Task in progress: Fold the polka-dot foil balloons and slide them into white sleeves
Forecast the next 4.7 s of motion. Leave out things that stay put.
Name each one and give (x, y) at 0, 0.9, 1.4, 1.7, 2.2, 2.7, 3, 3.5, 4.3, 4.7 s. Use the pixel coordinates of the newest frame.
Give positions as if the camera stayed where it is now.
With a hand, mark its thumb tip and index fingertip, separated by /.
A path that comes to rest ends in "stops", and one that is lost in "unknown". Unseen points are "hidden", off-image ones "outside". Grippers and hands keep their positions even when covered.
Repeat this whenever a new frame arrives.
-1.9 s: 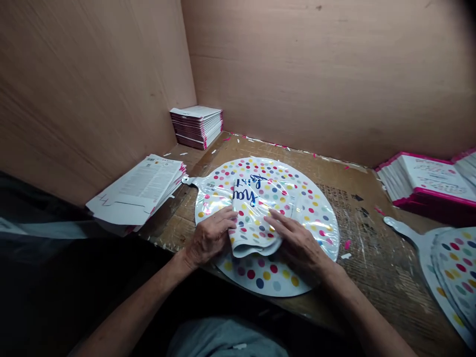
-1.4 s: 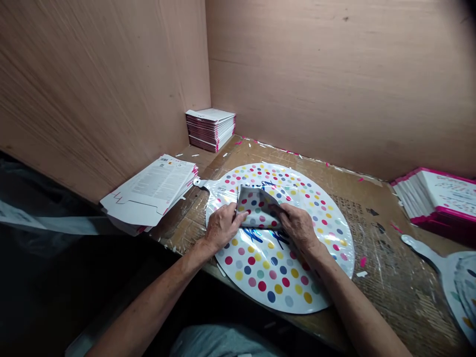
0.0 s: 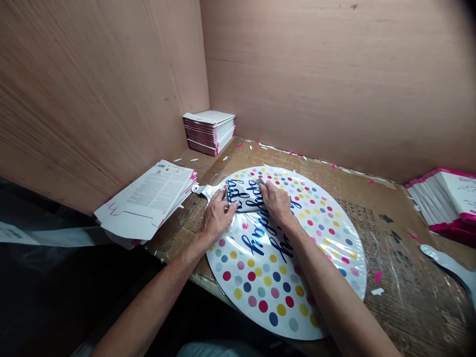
polka-dot foil balloon: (248, 195) (268, 222) (283, 238) (308, 267) (246, 267) (258, 249) (269, 245) (270, 273) hidden hidden
white paper sleeve: (147, 198) (147, 198) (200, 211) (230, 219) (225, 206) (233, 208) (250, 198) (258, 203) (292, 257) (308, 282)
left hand: (237, 204)/(234, 212) (213, 212)/(204, 202) unknown
right hand: (261, 186)/(263, 191) (257, 208)/(261, 197) (280, 214)/(279, 213) (304, 242)/(291, 224) (251, 241)/(244, 222) (268, 223)/(269, 223) (283, 224)/(284, 217) (288, 298)/(268, 273) (299, 322)/(287, 300) (319, 317)/(307, 306)

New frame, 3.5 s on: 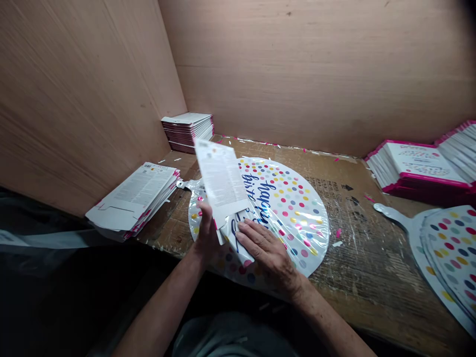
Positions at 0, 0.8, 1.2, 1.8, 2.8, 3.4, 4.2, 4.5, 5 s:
white paper sleeve: (222, 181) (258, 224) (273, 241) (277, 242) (260, 231) (253, 219) (218, 186) (202, 141) (186, 117)
left hand: (198, 199)/(240, 193) (253, 221)/(248, 219) (274, 244)/(274, 237) (278, 248)/(278, 240) (254, 254)/(247, 253) (250, 233)/(245, 230) (204, 197)/(206, 204) (185, 150)/(186, 156) (189, 174)/(183, 183)
right hand: (253, 253)/(235, 235) (268, 274)/(257, 258) (285, 268)/(277, 263) (287, 295)/(298, 297) (270, 272)/(275, 254) (268, 260)/(261, 252) (215, 204)/(218, 213) (197, 245)/(196, 251) (203, 199)/(209, 210)

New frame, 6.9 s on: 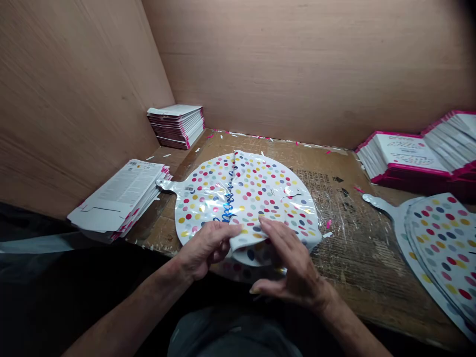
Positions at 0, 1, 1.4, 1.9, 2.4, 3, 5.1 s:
polka-dot foil balloon: (269, 206) (268, 179) (264, 181) (263, 180) (232, 209) (223, 236) (228, 187)
left hand: (246, 227)/(234, 246) (233, 189)/(229, 200) (241, 183)/(233, 168) (250, 188)/(239, 175) (238, 227)/(246, 222) (206, 240)/(214, 232) (213, 189)/(207, 187)
right hand: (257, 266)/(265, 221) (280, 162)/(282, 167) (299, 186)/(302, 195) (286, 196)/(280, 194) (255, 261)/(248, 218) (246, 246)/(234, 236) (239, 176)/(244, 183)

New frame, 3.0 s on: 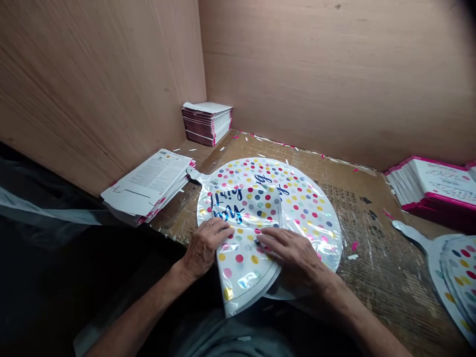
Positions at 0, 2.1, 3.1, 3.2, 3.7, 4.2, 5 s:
polka-dot foil balloon: (245, 238) (250, 189) (276, 235) (291, 244) (268, 258) (268, 244) (273, 222)
white paper sleeve: (148, 181) (148, 181) (157, 174) (217, 190) (247, 204) (250, 194) (263, 172)
left hand: (229, 238)/(237, 232) (237, 189)/(230, 186) (190, 183)/(183, 191) (233, 195)/(221, 201) (247, 230)/(241, 218) (241, 214)/(241, 219) (267, 209)/(249, 192)
right hand: (271, 252)/(259, 240) (263, 180)/(266, 187) (274, 211)/(280, 220) (288, 221)/(291, 229) (265, 234)/(269, 241) (270, 220)/(276, 213) (290, 201)/(287, 211)

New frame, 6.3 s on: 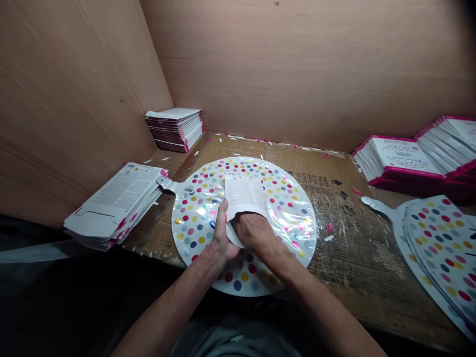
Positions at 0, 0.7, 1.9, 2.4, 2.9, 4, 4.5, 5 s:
white paper sleeve: (245, 201) (271, 241) (267, 241) (287, 241) (242, 199) (173, 112) stops
polka-dot foil balloon: (219, 203) (219, 203) (219, 203) (219, 203) (219, 203) (219, 203) (229, 206) (238, 209)
left hand: (228, 198)/(251, 201) (268, 242)/(270, 225) (264, 305)/(261, 284) (271, 264)/(254, 246) unknown
right hand: (229, 218)/(228, 214) (281, 271)/(274, 263) (287, 294)/(281, 282) (302, 292)/(296, 283) (230, 226)/(237, 229) (277, 178)/(284, 181) unknown

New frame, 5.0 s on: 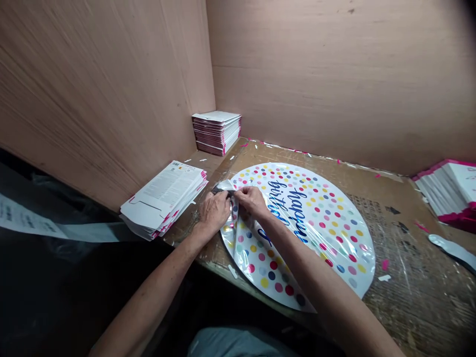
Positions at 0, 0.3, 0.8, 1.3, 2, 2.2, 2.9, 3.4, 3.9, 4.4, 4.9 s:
polka-dot foil balloon: (286, 226) (287, 226) (309, 231) (333, 230) (319, 185) (311, 185) (300, 188) (329, 207) (287, 236) (269, 216) (276, 207)
left hand: (229, 200)/(230, 197) (235, 203)/(232, 195) (296, 266)/(280, 244) (331, 250)/(313, 264) (276, 200)/(271, 208) (271, 195)/(268, 190) (284, 202)/(278, 190) (290, 207)/(281, 186) (272, 240)/(283, 232) (250, 224)/(241, 204) (251, 214)/(259, 206)

